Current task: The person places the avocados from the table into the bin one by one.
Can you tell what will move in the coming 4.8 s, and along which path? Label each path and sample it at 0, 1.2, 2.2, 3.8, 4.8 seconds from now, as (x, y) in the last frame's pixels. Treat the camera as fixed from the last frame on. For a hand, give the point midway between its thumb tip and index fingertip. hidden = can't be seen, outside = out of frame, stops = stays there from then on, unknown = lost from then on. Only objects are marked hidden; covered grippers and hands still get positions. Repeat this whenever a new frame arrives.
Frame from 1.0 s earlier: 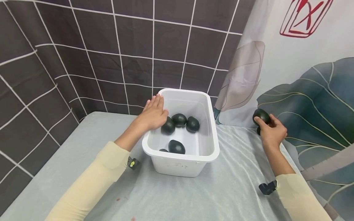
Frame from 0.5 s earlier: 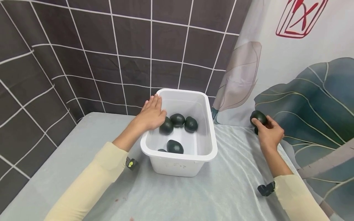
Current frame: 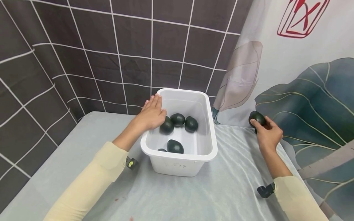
dark green avocado: (257, 119) (253, 119) (247, 116) (229, 106) (224, 101)
right hand: (263, 118) (259, 117) (253, 114) (235, 105) (229, 100)

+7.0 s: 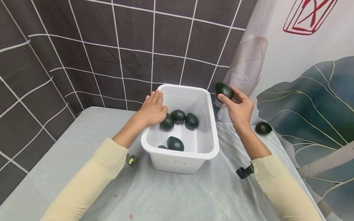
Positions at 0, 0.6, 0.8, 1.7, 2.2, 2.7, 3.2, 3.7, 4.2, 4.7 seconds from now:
dark green avocado: (223, 91) (219, 89) (217, 88) (204, 92) (197, 98) (189, 142) stops
right hand: (229, 90) (224, 87) (221, 87) (209, 90) (206, 91) (210, 93) (216, 95) (224, 100) (232, 105) (240, 107)

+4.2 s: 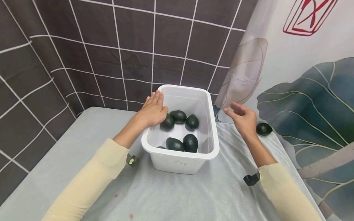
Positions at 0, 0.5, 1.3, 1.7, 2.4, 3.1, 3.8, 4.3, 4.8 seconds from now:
right hand: (232, 106) (240, 107) (253, 112) (256, 113) (262, 116) (267, 118) (269, 121) stops

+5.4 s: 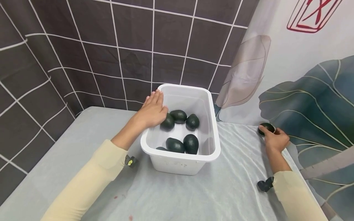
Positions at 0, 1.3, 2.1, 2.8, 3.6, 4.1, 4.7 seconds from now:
dark green avocado: (266, 129) (268, 130) (265, 125) (264, 123) (260, 120) (255, 120) (253, 114)
right hand: (273, 127) (274, 128) (273, 123) (271, 121) (268, 119) (262, 118) (260, 112)

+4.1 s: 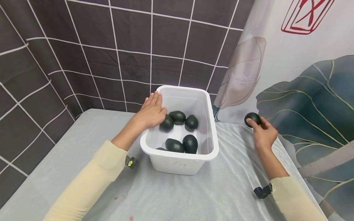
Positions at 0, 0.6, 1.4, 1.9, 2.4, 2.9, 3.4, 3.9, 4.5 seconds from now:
dark green avocado: (252, 120) (250, 114) (240, 109) (237, 106) (234, 104) (233, 101) (230, 98) (226, 94) (218, 93)
right hand: (259, 117) (257, 112) (246, 106) (242, 103) (239, 102) (238, 98) (235, 95) (231, 91) (223, 90)

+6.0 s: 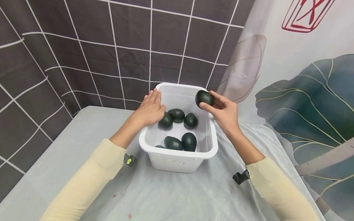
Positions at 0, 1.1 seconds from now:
dark green avocado: (204, 99) (167, 133)
right hand: (208, 97) (220, 102)

